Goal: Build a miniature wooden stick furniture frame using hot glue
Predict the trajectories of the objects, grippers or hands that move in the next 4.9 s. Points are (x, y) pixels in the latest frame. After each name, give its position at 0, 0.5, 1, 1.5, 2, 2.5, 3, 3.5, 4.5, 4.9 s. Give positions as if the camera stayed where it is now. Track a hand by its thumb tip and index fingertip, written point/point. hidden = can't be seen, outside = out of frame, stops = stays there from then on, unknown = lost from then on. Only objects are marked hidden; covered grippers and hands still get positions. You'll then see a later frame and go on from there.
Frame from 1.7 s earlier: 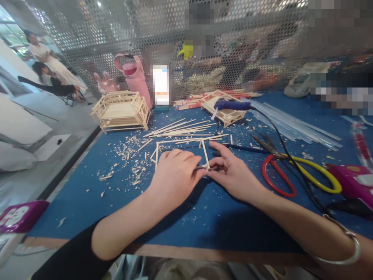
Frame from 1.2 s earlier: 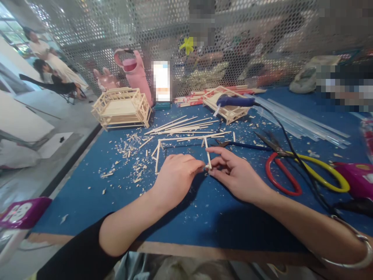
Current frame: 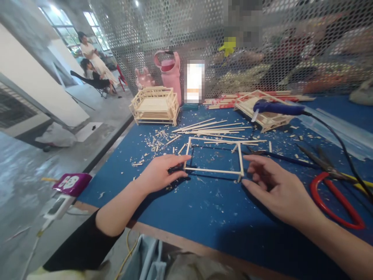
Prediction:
rectangular wooden stick frame: (214, 157) (215, 155) (214, 156) (215, 154) (213, 151) (215, 154) (216, 154) (218, 149) (215, 149) (215, 151)
left hand: (187, 175)/(191, 160) (189, 171)/(190, 169) (187, 164)/(187, 170) (188, 165)/(192, 164) (184, 159)/(186, 160) (186, 161)/(188, 163) (188, 166)/(188, 157) (244, 183)/(241, 171) (226, 179)/(239, 175) (231, 180)/(240, 177)
right hand: (244, 178)/(241, 160) (241, 177)/(236, 164) (240, 174)/(234, 166) (239, 176)/(235, 158) (251, 184)/(244, 156) (249, 182)/(243, 161) (242, 179)/(242, 165) (243, 177)/(242, 165) (260, 184)/(246, 161) (249, 185)/(237, 180)

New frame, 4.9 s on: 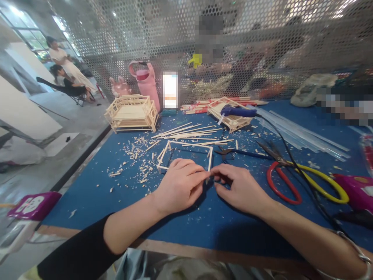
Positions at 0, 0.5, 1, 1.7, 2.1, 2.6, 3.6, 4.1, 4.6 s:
rectangular wooden stick frame: (186, 156) (187, 157) (185, 163) (186, 165) (186, 165) (186, 165) (185, 159) stops
left hand: (203, 180)/(211, 177) (189, 175)/(210, 155) (156, 163)/(156, 155) (150, 163)/(156, 160) (149, 144)/(147, 151) (152, 149)/(151, 153) (166, 154)/(163, 163) (160, 146)/(157, 154) (164, 149)/(163, 156)
right hand: (220, 183)/(210, 179) (228, 180)/(219, 170) (216, 183)/(210, 173) (223, 190)/(217, 189) (229, 165)/(236, 172) (242, 155)/(245, 152) (232, 171)/(242, 175) (212, 178)/(214, 177) (209, 176)/(213, 182)

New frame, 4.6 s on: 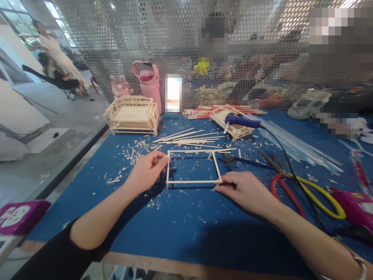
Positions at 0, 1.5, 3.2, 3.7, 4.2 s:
long thin wooden stick: hidden (184, 140) (200, 206) (200, 209) (185, 209)
left hand: (170, 157)/(167, 163) (167, 143)/(166, 138) (159, 214)/(172, 207) (155, 217)/(171, 214) (150, 211)/(157, 206)
right hand: (214, 186)/(218, 192) (231, 165)/(239, 173) unknown

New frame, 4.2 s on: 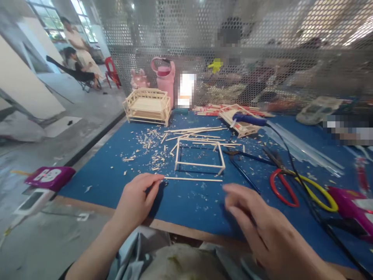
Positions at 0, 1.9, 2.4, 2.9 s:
right hand: (240, 209)/(221, 196) (219, 239)/(208, 242) (227, 181)/(225, 185) (223, 175)/(223, 181)

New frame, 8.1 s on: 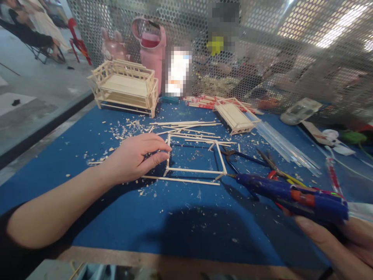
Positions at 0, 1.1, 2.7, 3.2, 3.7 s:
left hand: (168, 154)/(171, 153) (157, 149)/(171, 147) (160, 154)/(176, 152) stops

